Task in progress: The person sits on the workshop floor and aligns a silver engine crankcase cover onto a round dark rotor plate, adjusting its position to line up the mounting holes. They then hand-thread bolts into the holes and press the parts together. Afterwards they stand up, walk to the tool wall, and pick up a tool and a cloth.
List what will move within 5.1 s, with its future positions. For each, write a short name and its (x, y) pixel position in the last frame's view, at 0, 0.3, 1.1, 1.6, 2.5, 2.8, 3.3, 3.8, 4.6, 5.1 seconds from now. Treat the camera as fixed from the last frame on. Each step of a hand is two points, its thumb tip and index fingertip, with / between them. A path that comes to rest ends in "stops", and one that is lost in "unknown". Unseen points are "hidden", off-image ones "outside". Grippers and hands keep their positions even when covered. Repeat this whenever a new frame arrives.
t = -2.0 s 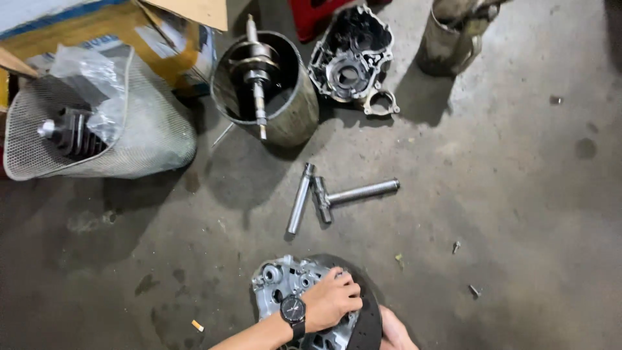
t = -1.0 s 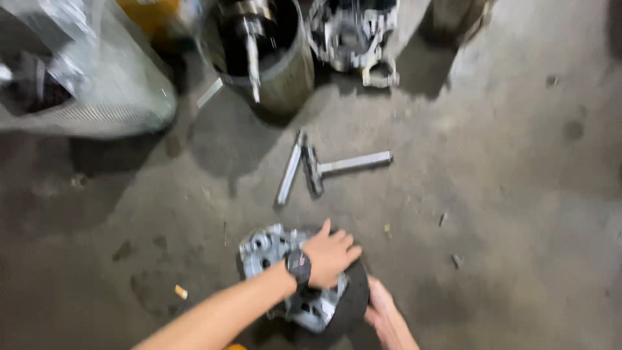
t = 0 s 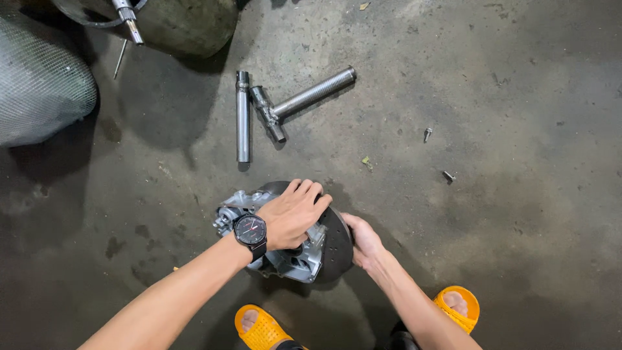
silver crankcase cover: (275, 241) (274, 242) (281, 246) (285, 233) (291, 243) (309, 245) (320, 231) (310, 230) (305, 215) (282, 198)
round dark rotor plate: (324, 238) (323, 239) (329, 232) (329, 232) (332, 243) (352, 254) (362, 243) (346, 247) (337, 251) (309, 220)
left hand: (300, 229)/(324, 200) (298, 228)/(321, 202) (315, 231)/(330, 191) (227, 262)/(230, 259) (253, 273)/(261, 261) (263, 272)/(277, 261) (274, 256)/(287, 249) (273, 255)/(279, 241) (257, 225)/(275, 227) (267, 240)/(202, 195)
right hand: (337, 217)/(325, 217) (334, 220)/(323, 220) (374, 238)/(376, 226) (369, 239)/(369, 230) (365, 231)/(368, 224) (391, 239)/(393, 235) (401, 230)/(407, 213) (373, 293)/(374, 269) (367, 284)/(339, 242) (366, 235)/(336, 213)

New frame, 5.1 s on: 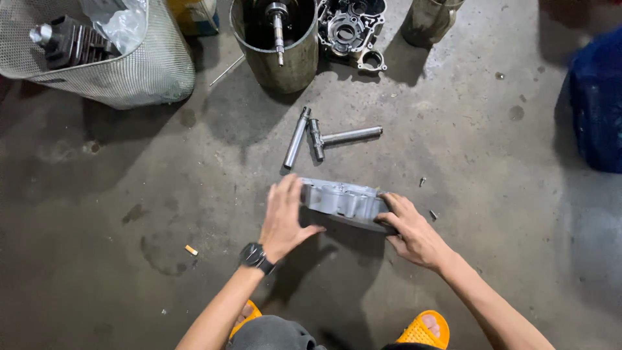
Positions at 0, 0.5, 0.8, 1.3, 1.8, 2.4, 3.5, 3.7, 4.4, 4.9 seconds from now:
silver crankcase cover: (338, 199) (343, 207) (338, 237) (328, 253) (302, 219) (293, 236) (288, 229) (284, 226) (289, 224) (286, 221)
round dark rotor plate: (350, 222) (355, 226) (351, 256) (346, 269) (347, 243) (347, 235) (341, 229) stops
small steel bolt: hidden hidden hidden hidden (376, 259) (376, 253) (371, 248) hidden hidden hidden
left hand: (322, 225)/(291, 177) (321, 220)/(308, 188) (315, 255)/(296, 219) (314, 277)/(291, 244) (308, 235)/(286, 211) (311, 221)/(288, 212) (278, 236)/(267, 225) (276, 235)/(267, 224) (273, 232)/(269, 223) (276, 228)/(271, 222)
right hand: (391, 241)/(378, 219) (389, 238)/(375, 216) (394, 266)/(374, 243) (373, 274)/(361, 256) (347, 213)/(351, 210) (341, 195)/(346, 193) (369, 189)/(371, 181) (359, 220)/(376, 201) (332, 240)/(351, 207) (333, 247)/(345, 210)

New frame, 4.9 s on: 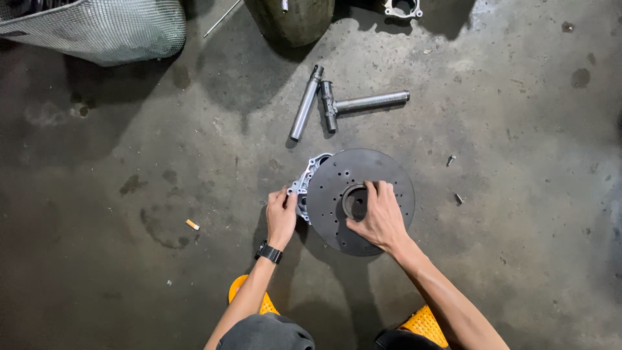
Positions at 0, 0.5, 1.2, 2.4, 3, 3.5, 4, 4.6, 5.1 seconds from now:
silver crankcase cover: (302, 187) (300, 188) (303, 186) (302, 185) (302, 184) (302, 188) (307, 191) (317, 183) (317, 183)
round dark rotor plate: (360, 201) (357, 201) (360, 197) (362, 184) (359, 183) (362, 193) (380, 197) stops
small steel bolt: (450, 159) (450, 159) (450, 159) (450, 159) (450, 159) (450, 159) (450, 159) (454, 163) (390, 170)
left hand: (291, 194)/(286, 187) (303, 201)/(285, 186) (308, 203)/(287, 185) (309, 199)/(286, 183) (309, 198)/(287, 185) (310, 201)/(286, 188) (306, 200)/(283, 187) (317, 198)/(312, 184) (336, 207)/(341, 210)
right hand: (351, 219)/(368, 181) (355, 218)/(369, 177) (348, 213)/(369, 177) (348, 210)/(371, 174) (350, 208)/(372, 172) (351, 216)/(373, 176) (422, 194)/(429, 185) (448, 166)/(458, 164) (386, 175)/(393, 168)

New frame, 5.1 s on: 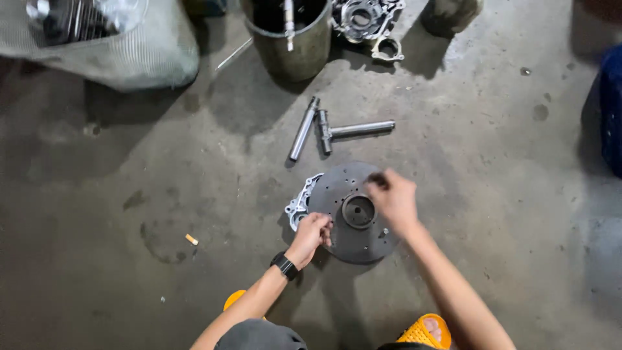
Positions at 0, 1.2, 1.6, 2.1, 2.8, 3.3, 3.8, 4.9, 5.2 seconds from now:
small steel bolt: (369, 181) (354, 178) (356, 178) (355, 175) (355, 171) (355, 174) hidden (357, 175) (357, 175)
small steel bolt: hidden (324, 216) (318, 212) (318, 211) (322, 213) (325, 216) (325, 216) (333, 234) (330, 232)
left hand: (325, 218)/(330, 221) (319, 216)/(325, 210) (316, 214)/(320, 206) (317, 214)/(321, 207) (315, 212)/(325, 205) (318, 217)/(326, 207) (319, 218)/(321, 209) (331, 236)/(328, 230) (328, 233)/(326, 226)
right hand: (366, 185)/(371, 179) (355, 178)/(359, 176) (357, 176)/(363, 171) (358, 175)/(362, 169) (359, 172)/(365, 171) (355, 172)/(366, 172) (354, 176)/(364, 170) (363, 186)/(374, 186) (367, 199)/(372, 195)

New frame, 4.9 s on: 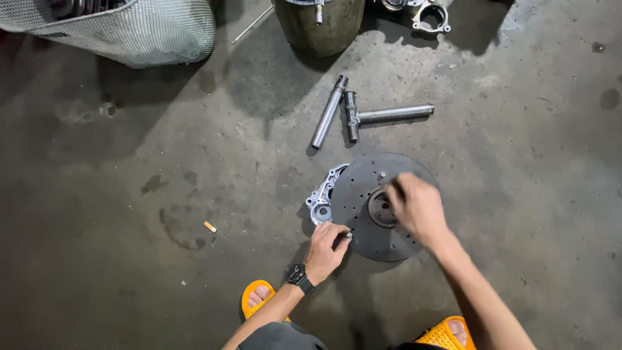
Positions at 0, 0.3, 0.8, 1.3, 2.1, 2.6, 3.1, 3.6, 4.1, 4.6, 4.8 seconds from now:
small steel bolt: (348, 234) (345, 231) (332, 228) (333, 228) (349, 225) (360, 229) (356, 238) hidden hidden hidden hidden
left hand: (348, 238)/(345, 232) (345, 235)/(343, 228) (332, 233)/(329, 227) (334, 231)/(331, 226) (343, 229)/(342, 220) stops
right hand: (386, 188)/(398, 189) (390, 202)/(395, 199) (381, 171)/(383, 169) (376, 180)/(383, 166) (355, 235)/(355, 227) (365, 245)/(365, 237) (359, 242)/(367, 236) (366, 247)/(363, 237) (364, 245)/(362, 237) (369, 244)/(367, 234) (360, 240)/(366, 233)

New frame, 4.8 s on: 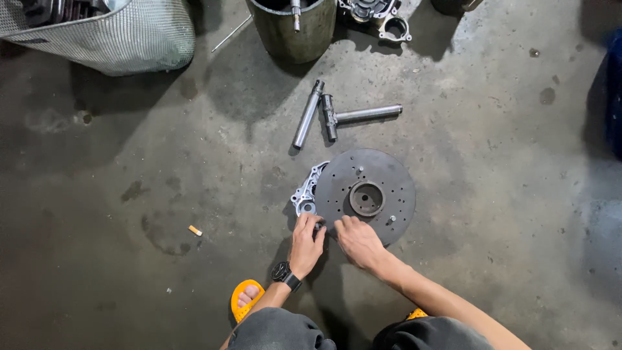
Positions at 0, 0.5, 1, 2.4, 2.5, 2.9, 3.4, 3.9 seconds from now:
left hand: (323, 228)/(320, 220) (341, 238)/(337, 229) (342, 241)/(339, 233) (347, 239)/(341, 233) (346, 239)/(341, 233) (345, 246)/(340, 237) (337, 241)/(336, 231) (335, 241)/(336, 230)
right hand: (341, 237)/(346, 230) (389, 222)/(393, 211) (392, 225)/(397, 219) (390, 223)/(397, 223) (388, 224)/(397, 229) (370, 181)/(376, 175) (364, 172)/(366, 169) (363, 171)/(366, 174)

